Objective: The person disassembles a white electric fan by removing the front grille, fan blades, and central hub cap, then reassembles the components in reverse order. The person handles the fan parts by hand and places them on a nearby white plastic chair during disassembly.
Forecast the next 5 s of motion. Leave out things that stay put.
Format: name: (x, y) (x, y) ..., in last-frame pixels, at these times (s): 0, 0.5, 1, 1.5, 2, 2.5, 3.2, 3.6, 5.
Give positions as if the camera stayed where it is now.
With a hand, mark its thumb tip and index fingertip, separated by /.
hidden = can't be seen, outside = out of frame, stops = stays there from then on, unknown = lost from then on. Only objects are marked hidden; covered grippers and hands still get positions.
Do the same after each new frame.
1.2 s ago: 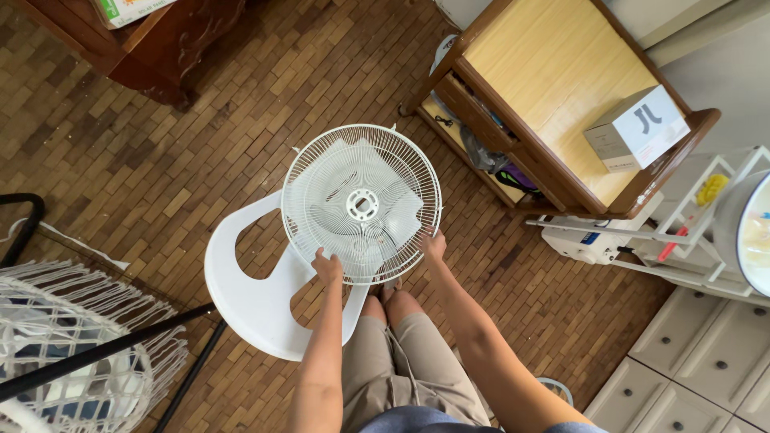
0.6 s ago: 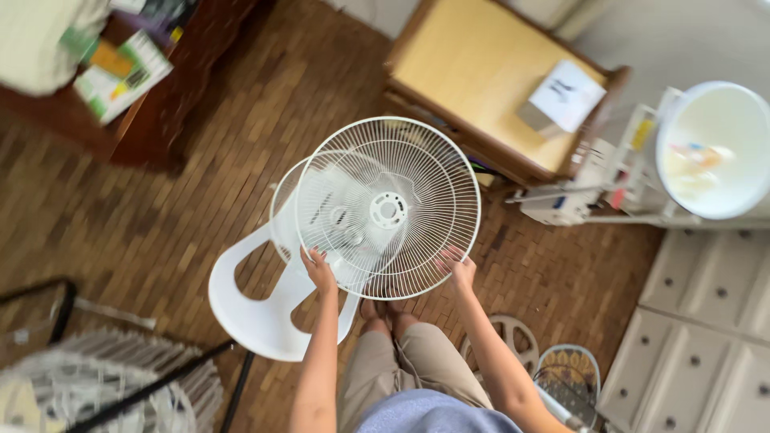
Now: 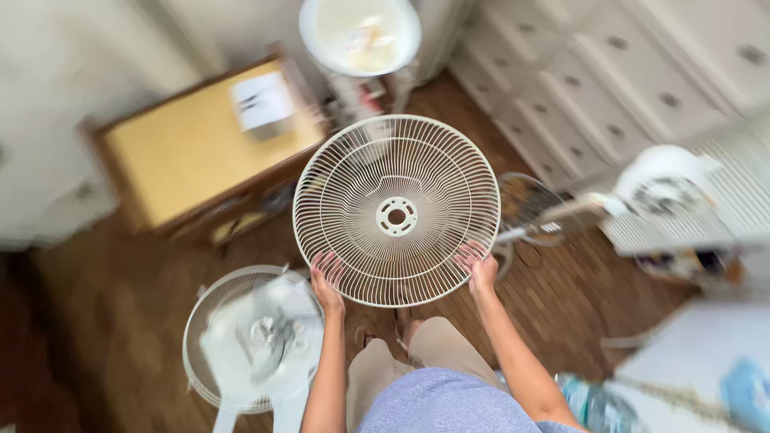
white wire rear fan grille: (396, 215) (566, 235) (610, 223) (605, 229) (606, 235) (617, 224) (629, 209) stops
left hand: (310, 268)/(319, 254) (491, 207)/(503, 204) (562, 177)/(568, 176) (562, 168)/(567, 169) (563, 169)/(570, 170) (572, 160)/(580, 159) (584, 149)/(591, 150) (584, 149)/(589, 152) (538, 180)/(537, 175)
right hand: (468, 256)/(469, 240) (628, 317)/(641, 306) (682, 301)/(697, 291) (670, 299)/(686, 294) (668, 304)/(683, 299) (682, 295)/(699, 288) (691, 285)/(708, 277) (688, 286)/(705, 278) (617, 287)/(626, 283)

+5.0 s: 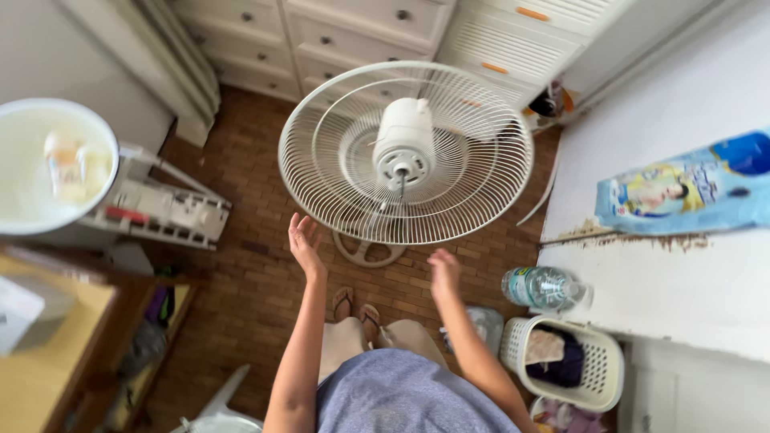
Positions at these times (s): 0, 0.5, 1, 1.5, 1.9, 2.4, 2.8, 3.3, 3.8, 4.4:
white plastic ring lock nut: hidden hidden outside outside outside outside outside (290, 363) (409, 284) (449, 258)
left hand: (291, 227)/(295, 215) (259, 410)/(262, 403) outside outside outside outside outside (264, 416)/(258, 402) (404, 320)/(401, 305) (444, 272)/(450, 254)
right hand: (430, 256)/(437, 243) (286, 363)/(277, 357) outside outside outside outside outside (274, 430)/(265, 402) (415, 332)/(425, 305) (454, 278)/(483, 266)

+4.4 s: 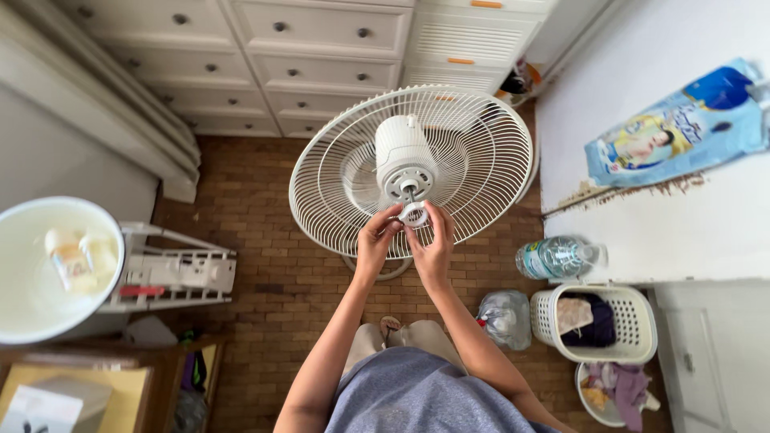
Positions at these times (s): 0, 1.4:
white plastic ring lock nut: (414, 215) (420, 190)
left hand: (399, 223)/(399, 203) (402, 200)/(402, 182)
right hand: (408, 225)/(430, 201) (410, 190)/(433, 176)

